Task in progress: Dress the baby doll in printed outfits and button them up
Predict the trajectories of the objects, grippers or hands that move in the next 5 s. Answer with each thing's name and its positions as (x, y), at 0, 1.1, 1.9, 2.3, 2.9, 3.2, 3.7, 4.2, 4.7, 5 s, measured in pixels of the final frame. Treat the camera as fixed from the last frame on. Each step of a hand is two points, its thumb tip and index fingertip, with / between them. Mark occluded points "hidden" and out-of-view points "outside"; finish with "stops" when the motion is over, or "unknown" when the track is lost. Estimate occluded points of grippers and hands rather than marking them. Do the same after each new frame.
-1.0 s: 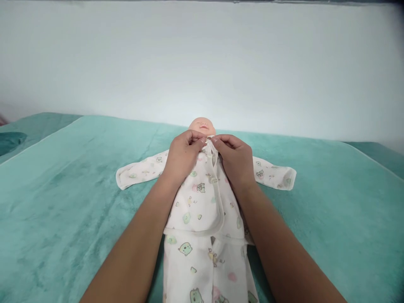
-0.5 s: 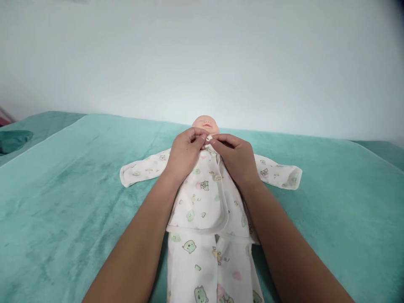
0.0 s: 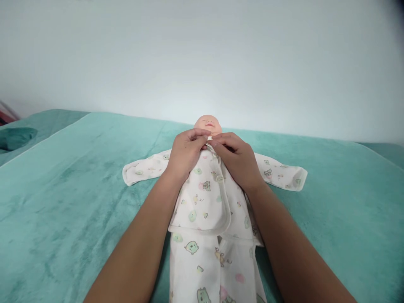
left hand: (209, 139)/(212, 137) (207, 144)/(210, 141) (207, 141)/(210, 140) (214, 153)/(213, 158) (217, 155)/(218, 158) (220, 157)/(221, 159) (221, 158)/(217, 154) (215, 158)/(214, 154) (220, 186)/(218, 188) (220, 188)/(215, 191)
right hand: (213, 146)/(209, 149) (217, 148)/(217, 140) (222, 140)/(225, 142) (218, 161)/(224, 169) (225, 161)/(224, 161) (224, 160)/(224, 157) (217, 167)/(218, 159) (223, 166)/(230, 173) (219, 196)/(233, 200) (221, 193)/(238, 201)

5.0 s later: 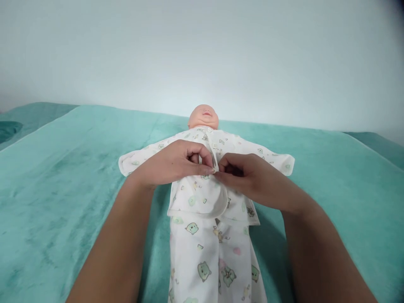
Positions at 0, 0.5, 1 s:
left hand: (214, 170)/(210, 173) (215, 158)/(206, 160) (217, 160)/(209, 160)
right hand: (216, 175)/(232, 182) (218, 184)/(221, 184) (225, 171)/(231, 175)

